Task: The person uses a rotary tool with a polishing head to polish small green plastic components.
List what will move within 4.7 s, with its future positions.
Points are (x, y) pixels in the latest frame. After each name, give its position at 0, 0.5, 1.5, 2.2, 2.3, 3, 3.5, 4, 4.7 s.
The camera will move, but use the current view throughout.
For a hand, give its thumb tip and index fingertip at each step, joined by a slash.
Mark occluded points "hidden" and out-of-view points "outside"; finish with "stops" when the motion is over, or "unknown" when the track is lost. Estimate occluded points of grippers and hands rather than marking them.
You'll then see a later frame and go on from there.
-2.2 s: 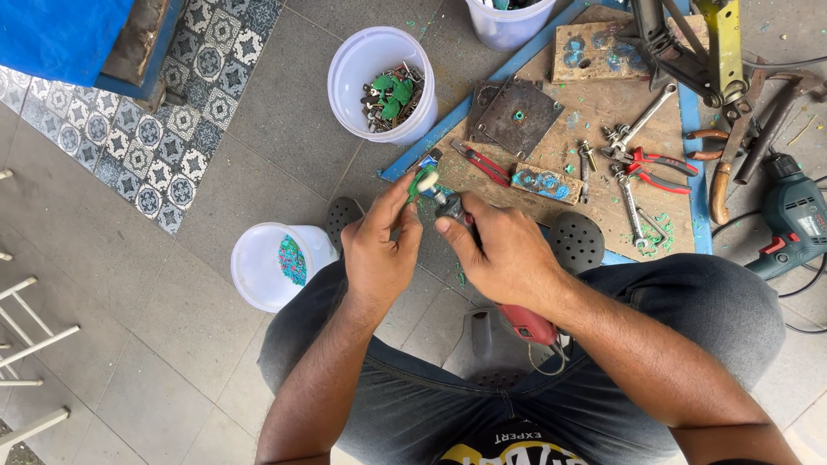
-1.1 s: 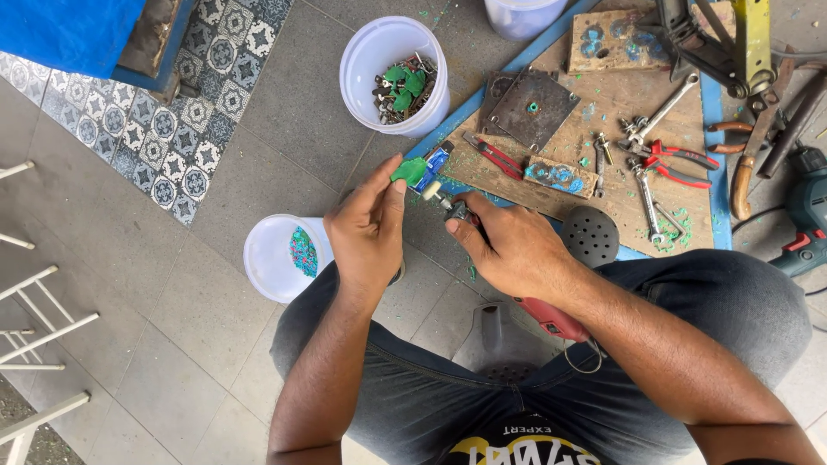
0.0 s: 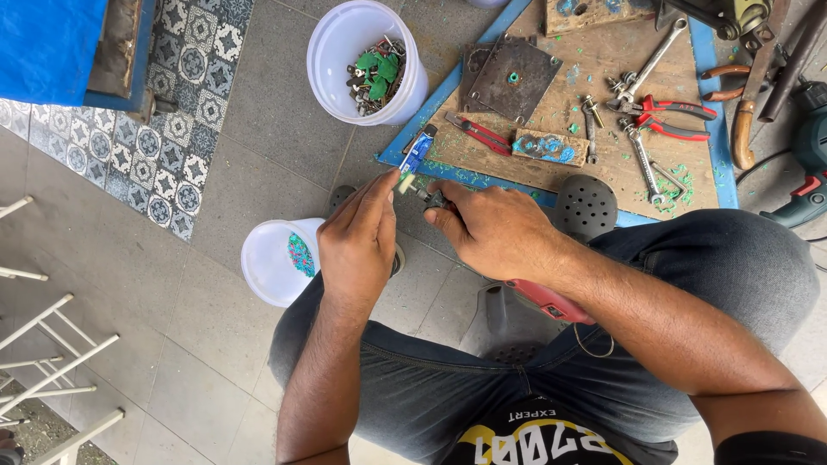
left hand: (388, 196)/(390, 169) (388, 198)/(394, 169) (385, 197)/(391, 168) (383, 196)/(385, 166) (383, 197)/(385, 167) (382, 196)/(382, 164) (381, 199)/(379, 164) (388, 198)/(374, 163) (388, 197)/(379, 168)
right hand: (428, 216)/(435, 193) (426, 219)/(430, 196) (425, 222)/(429, 197) (423, 223)/(428, 198) (425, 223)/(429, 198) (419, 227)/(424, 199) (418, 230)/(421, 200) (432, 206)/(433, 179) (426, 215)/(438, 195)

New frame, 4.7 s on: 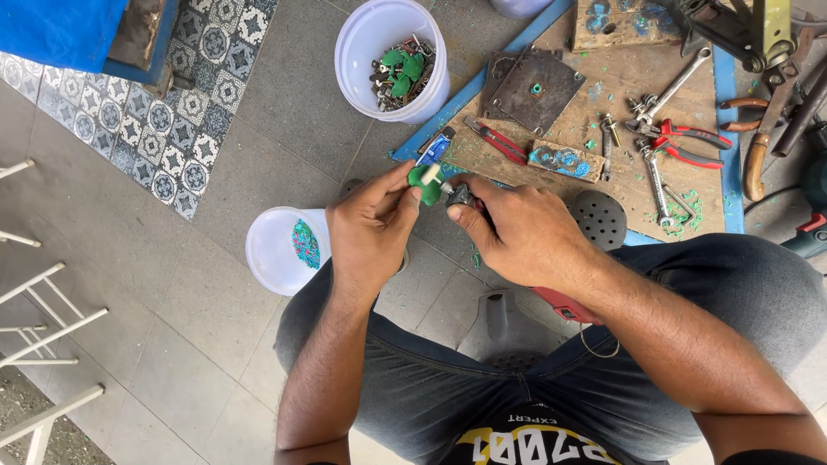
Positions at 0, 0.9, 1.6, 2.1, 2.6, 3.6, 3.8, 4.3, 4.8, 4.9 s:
red rotary tool with polishing head: (510, 253) (500, 256) (498, 253) (509, 246) (507, 242) (505, 235) (507, 234) (516, 265) (525, 265) (524, 267)
left hand: (414, 193)/(409, 163) (403, 188)/(398, 157) (419, 199)/(403, 167) (413, 193)/(400, 161) (407, 199)/(401, 177) (416, 200)/(404, 177) (416, 202)/(405, 179) (401, 194)/(395, 174) (422, 202)/(426, 170) (424, 202)/(429, 172)
right hand: (453, 214)/(463, 195) (450, 222)/(454, 194) (452, 223)/(466, 199) (466, 220)/(472, 185) (467, 227)/(468, 188) (463, 219)/(466, 182) (465, 217)/(470, 177) (461, 234)/(481, 237) (458, 221)/(475, 220) (455, 227)/(474, 225)

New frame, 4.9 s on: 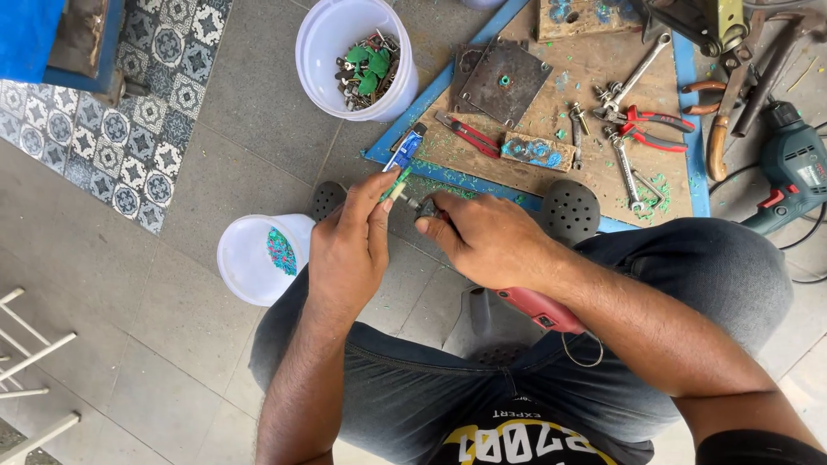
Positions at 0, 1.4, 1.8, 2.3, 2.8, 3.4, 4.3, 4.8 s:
red rotary tool with polishing head: (490, 261) (494, 249) (484, 233) (478, 233) stops
small green plastic piece: (395, 183) (371, 174) (376, 195) (378, 195) (379, 196) (374, 189) stops
left hand: (386, 202)/(388, 171) (363, 180)/(357, 163) (372, 191)/(366, 168) (379, 195)/(372, 173) stops
right hand: (420, 226)/(439, 223) (442, 210)/(460, 206) (440, 214)/(454, 181) (435, 219)/(444, 184) stops

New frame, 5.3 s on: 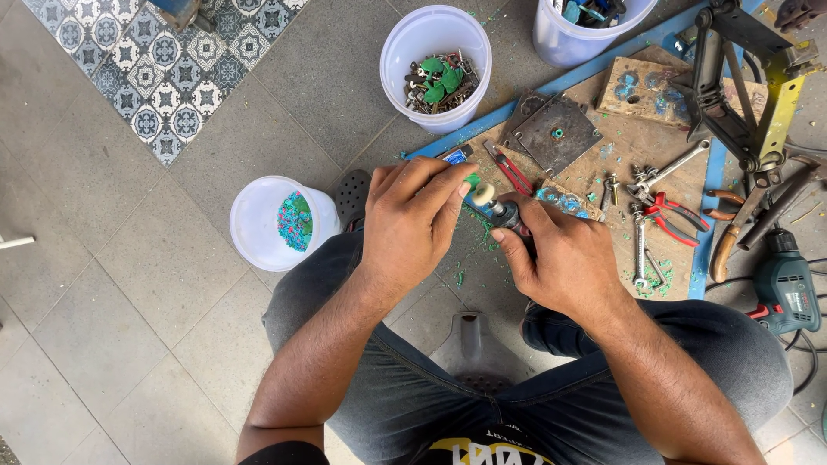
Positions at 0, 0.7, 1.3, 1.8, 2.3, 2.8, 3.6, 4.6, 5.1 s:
red rotary tool with polishing head: (532, 258) (535, 257) (529, 256) (524, 263) (525, 265) (521, 279) (518, 281) (534, 267) (534, 257)
small green plastic piece: (469, 182) (461, 185) (470, 182) (468, 181) (462, 179) (463, 180) (462, 183) (451, 182) (476, 201)
left hand: (465, 189)/(472, 166) (456, 181)/(463, 162) (465, 190)/(471, 168) (460, 184)/(466, 166) (452, 181)/(459, 162) (445, 182)/(449, 172) (443, 188)/(449, 177) (442, 187)/(442, 155) (462, 217)/(467, 209)
right hand: (496, 236)/(512, 202) (501, 233)/(516, 199) (493, 235)/(506, 201) (486, 231)/(501, 200) (483, 238)/(497, 208) (477, 244)/(490, 233) (473, 244)/(484, 233) (494, 225)/(503, 202) (497, 222)/(508, 195)

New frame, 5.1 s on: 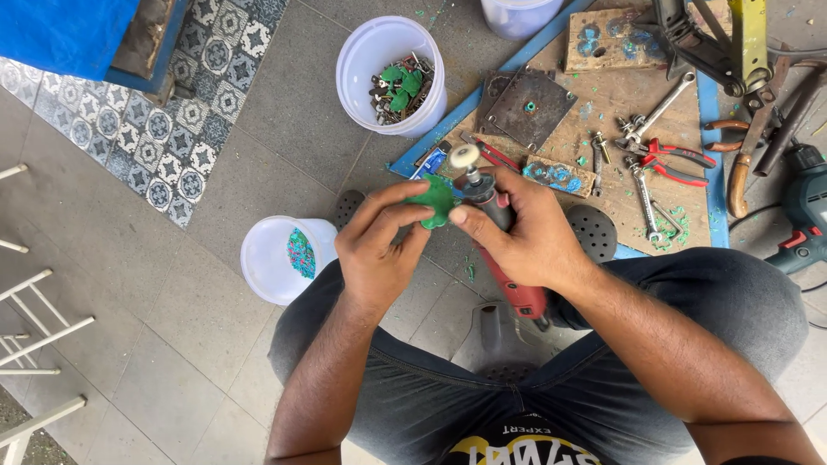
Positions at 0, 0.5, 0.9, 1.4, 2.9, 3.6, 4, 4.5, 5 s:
red rotary tool with polishing head: (503, 242) (509, 234) (509, 233) (498, 260) (498, 248) (498, 249) (497, 250) (497, 251) (503, 245)
small green plastic piece: (434, 201) (450, 220) (443, 212) (410, 191) (410, 196) (410, 194) (413, 193) (414, 195) (409, 187)
left hand: (427, 219)/(424, 211) (464, 243)/(452, 206) (434, 215)/(439, 188) (403, 201)/(395, 182) (402, 199)/(400, 178) (401, 197)/(400, 177) (404, 199)/(405, 180) (403, 201)/(403, 185) (402, 195)/(394, 179)
right hand: (458, 217)/(466, 187) (466, 216)/(466, 208) (461, 205)/(474, 206) (450, 235)/(473, 214) (453, 233)/(467, 201) (452, 235)/(471, 203) (451, 236)/(468, 204) (452, 234)/(467, 202) (458, 227)/(479, 198)

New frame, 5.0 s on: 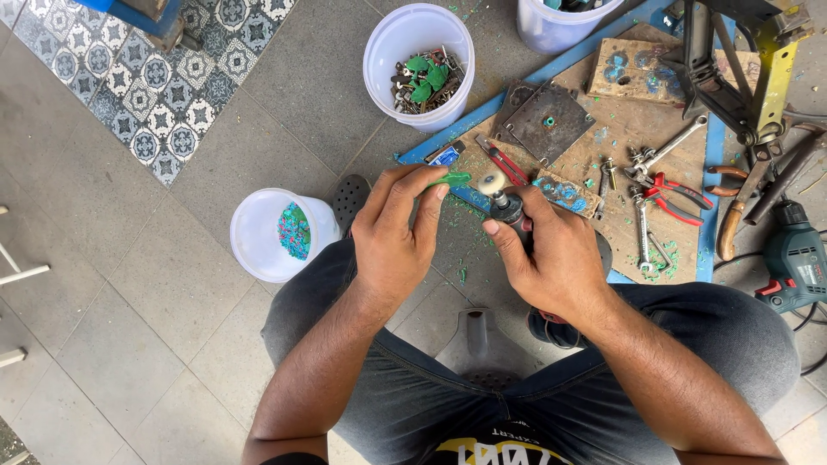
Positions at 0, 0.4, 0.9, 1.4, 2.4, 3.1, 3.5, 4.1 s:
red rotary tool with polishing head: (530, 252) (521, 266) (519, 270) (521, 268) (520, 269) (522, 267) (522, 269) (525, 261)
small green plastic piece: (451, 180) (453, 184) (457, 181) (449, 183) (447, 185) (447, 193) (446, 190) (436, 187)
left hand: (441, 187)/(437, 169) (439, 189)/(435, 183) (442, 191)/(442, 190) (437, 192)/(439, 193) (437, 193)/(437, 197) (437, 194)/(432, 199) (434, 192)/(429, 198) (433, 193)/(418, 170)
right hand: (488, 228)/(511, 202) (475, 229)/(492, 211) (470, 233)/(487, 211) (474, 230)/(491, 208) (471, 233)/(489, 207) (473, 230)/(492, 210) (474, 231)/(493, 209) (479, 228)/(495, 195)

